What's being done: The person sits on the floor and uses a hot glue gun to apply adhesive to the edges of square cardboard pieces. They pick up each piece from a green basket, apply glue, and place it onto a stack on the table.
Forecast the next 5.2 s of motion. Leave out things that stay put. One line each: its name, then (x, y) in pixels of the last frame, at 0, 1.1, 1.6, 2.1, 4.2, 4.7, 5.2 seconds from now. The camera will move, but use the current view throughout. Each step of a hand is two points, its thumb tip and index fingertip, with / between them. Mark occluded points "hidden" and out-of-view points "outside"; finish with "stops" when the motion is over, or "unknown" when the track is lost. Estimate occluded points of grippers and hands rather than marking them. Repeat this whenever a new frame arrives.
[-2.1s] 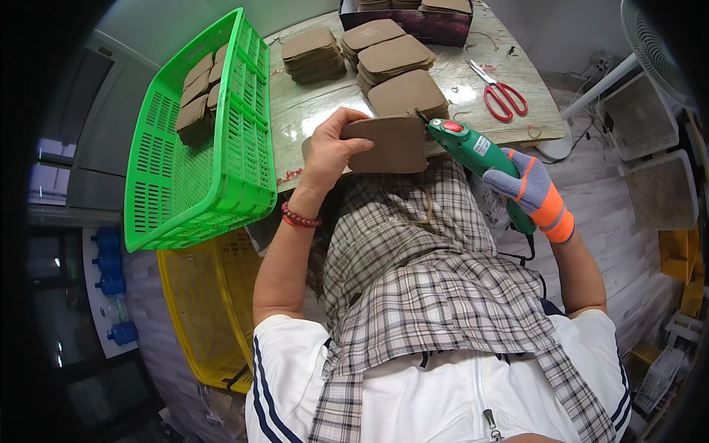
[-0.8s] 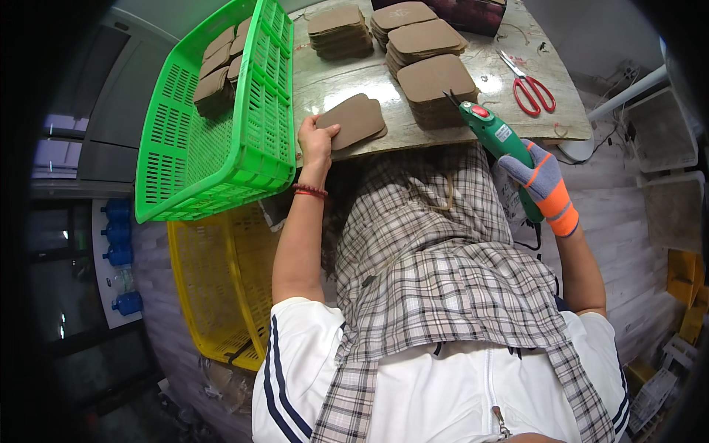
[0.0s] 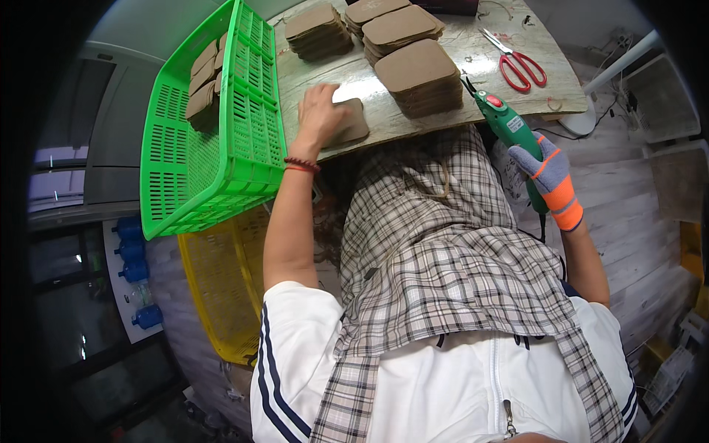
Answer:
green electric cutter: (514, 133) (471, 139) (473, 145) (486, 136) (488, 61) stops
brown rounded square piece: (345, 121) (368, 126) (373, 128) (337, 113) stops
left hand: (347, 108)/(338, 88) (362, 123)/(358, 102) (368, 125)/(368, 113) (334, 111)/(331, 99) unknown
right hand: (511, 151)/(514, 142) (473, 170)/(476, 142) (476, 175)/(480, 144) (486, 163)/(490, 141) (603, 46)/(616, 20) unknown

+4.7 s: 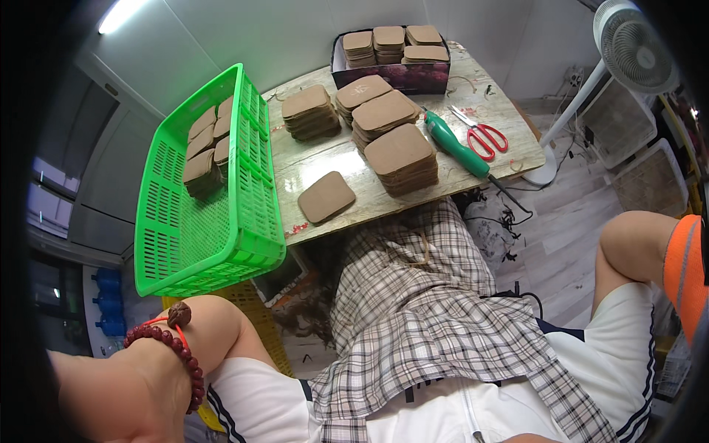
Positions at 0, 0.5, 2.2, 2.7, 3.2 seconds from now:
right hand: (597, 332)/(626, 305) (578, 222)/(578, 155) unknown

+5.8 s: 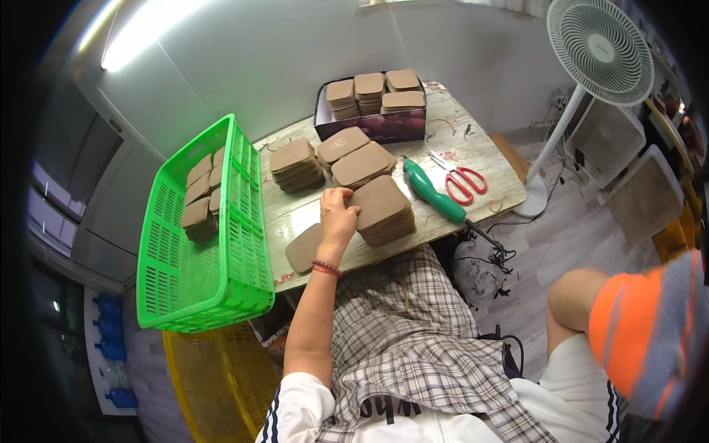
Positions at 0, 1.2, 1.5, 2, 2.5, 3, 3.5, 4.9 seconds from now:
green electric cutter: (431, 193) (451, 215) (424, 245) (421, 251) (431, 236) (443, 242) (434, 257) (399, 276)
brown rounded square piece: (378, 200) (327, 203) (328, 195) (344, 201) (374, 213) (371, 223) (379, 253) (365, 298)
left hand: (357, 208)/(351, 195) (340, 214)/(336, 207) (339, 210)/(337, 201) (355, 214)/(352, 204) (384, 230)/(376, 218) (370, 241)/(366, 226) (370, 265)/(373, 249) (366, 287)/(368, 267)

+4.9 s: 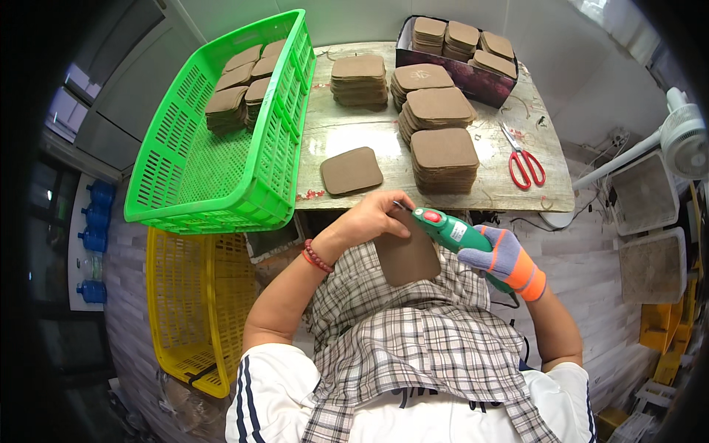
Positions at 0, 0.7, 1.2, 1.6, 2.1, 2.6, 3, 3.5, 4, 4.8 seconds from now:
green electric cutter: (461, 236) (492, 235) (505, 233) (507, 218) (508, 212) (520, 203) (520, 229) (505, 226) (493, 236) (493, 225)
brown rounded square piece: (405, 247) (348, 167) (348, 167) (348, 167) (348, 167) (348, 167) (348, 167) (348, 167) (348, 167) hidden
brown rounded square piece: (444, 148) (444, 148) (455, 148) (442, 123) (451, 134) (462, 167) (445, 179) (430, 204) (408, 199) (364, 178)
left hand: (405, 235)/(414, 213) (401, 151)/(392, 129) (434, 154)/(422, 137) (433, 139)/(426, 125) (449, 149)/(441, 134) (454, 182)/(450, 163) (426, 189)/(433, 170) (414, 205)/(421, 188) (401, 186)/(398, 175) (358, 173)/(356, 153)
right hand: (459, 255)/(461, 246) (487, 247)/(489, 243) (500, 246)/(500, 244) (500, 233)/(503, 228) (500, 228)/(500, 225) (516, 220)/(515, 221) (515, 248)/(516, 243) (503, 244)/(505, 242) (494, 254)/(494, 253) (490, 240)/(489, 236)

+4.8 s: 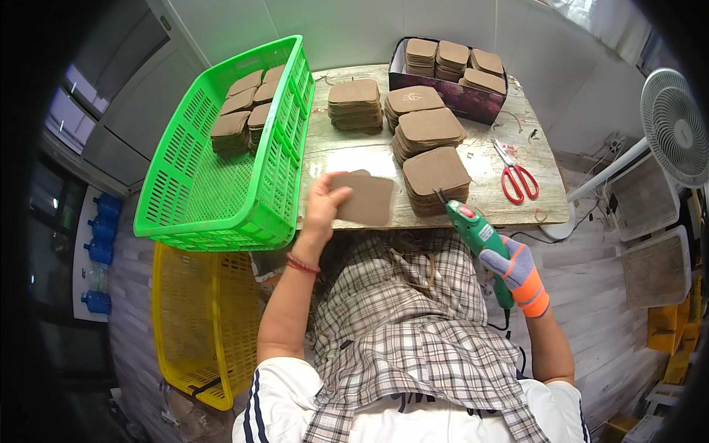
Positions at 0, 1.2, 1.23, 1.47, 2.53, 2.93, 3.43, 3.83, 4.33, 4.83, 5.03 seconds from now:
green electric cutter: (484, 239) (502, 249) (502, 249) (502, 247) (498, 229) (503, 222) (515, 228) (503, 242) (492, 247) (477, 258) (473, 260)
brown rounded square piece: (361, 199) (346, 189) stops
brown rounded square piece: (435, 171) (435, 171) (435, 171) (435, 171) (425, 143) (444, 159) (445, 184) (435, 209) (406, 215) (397, 224) (399, 232)
left hand: (355, 194)/(353, 175) (426, 183)/(415, 150) (425, 184)/(414, 152) (425, 187)/(416, 156) (428, 159)/(419, 146) (447, 179)/(438, 160) (434, 200)/(434, 180) (418, 218)/(427, 199) (394, 207)/(391, 191) (392, 210)/(391, 200) (397, 219)/(398, 208)
right hand: (481, 254)/(481, 250) (495, 260)/(497, 258) (495, 260)/(498, 258) (496, 259)/(500, 256) (494, 242)/(495, 248) (498, 235)/(498, 239) (513, 245)/(513, 247) (499, 259)/(502, 254) (493, 263)/(494, 266) (477, 274)/(479, 270) (473, 276)/(475, 271)

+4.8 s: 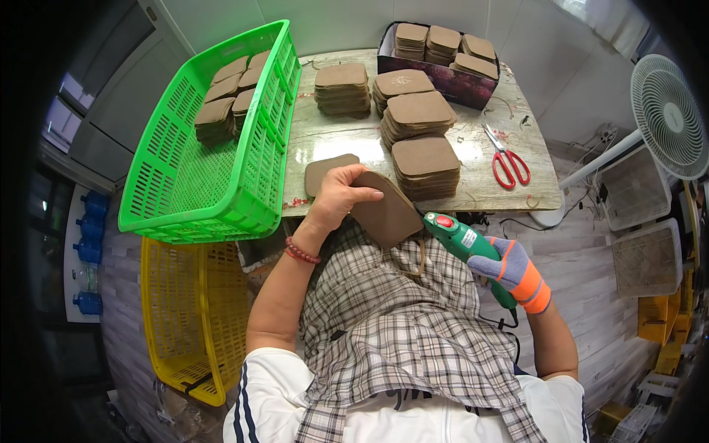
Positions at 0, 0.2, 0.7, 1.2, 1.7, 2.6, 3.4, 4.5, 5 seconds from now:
green electric cutter: (469, 244) (465, 246) (459, 241) (479, 230) (484, 234) (489, 215) (507, 203) (496, 234) (476, 239)
brown rounded square piece: (385, 209) (388, 217) (392, 236) (338, 182) (330, 174) stops
brown rounded square piece: (425, 156) (425, 156) (425, 156) (425, 156) (425, 156) (418, 127) (444, 170) (407, 200) (406, 217)
left hand: (380, 195)/(379, 184) (385, 204)/(387, 192) (397, 227)/(400, 215) (330, 175)/(327, 163) (405, 161)/(395, 141) (417, 141)/(412, 129) (440, 184)/(437, 166) (398, 192)/(394, 176) (405, 204)/(406, 193)
right hand: (469, 261)/(471, 257) (465, 262)/(467, 258) (461, 259)/(461, 254) (479, 245)/(480, 245) (483, 248)/(485, 249) (486, 229)/(487, 228) (504, 219)/(504, 224) (496, 251)/(496, 252) (477, 258)/(480, 254)

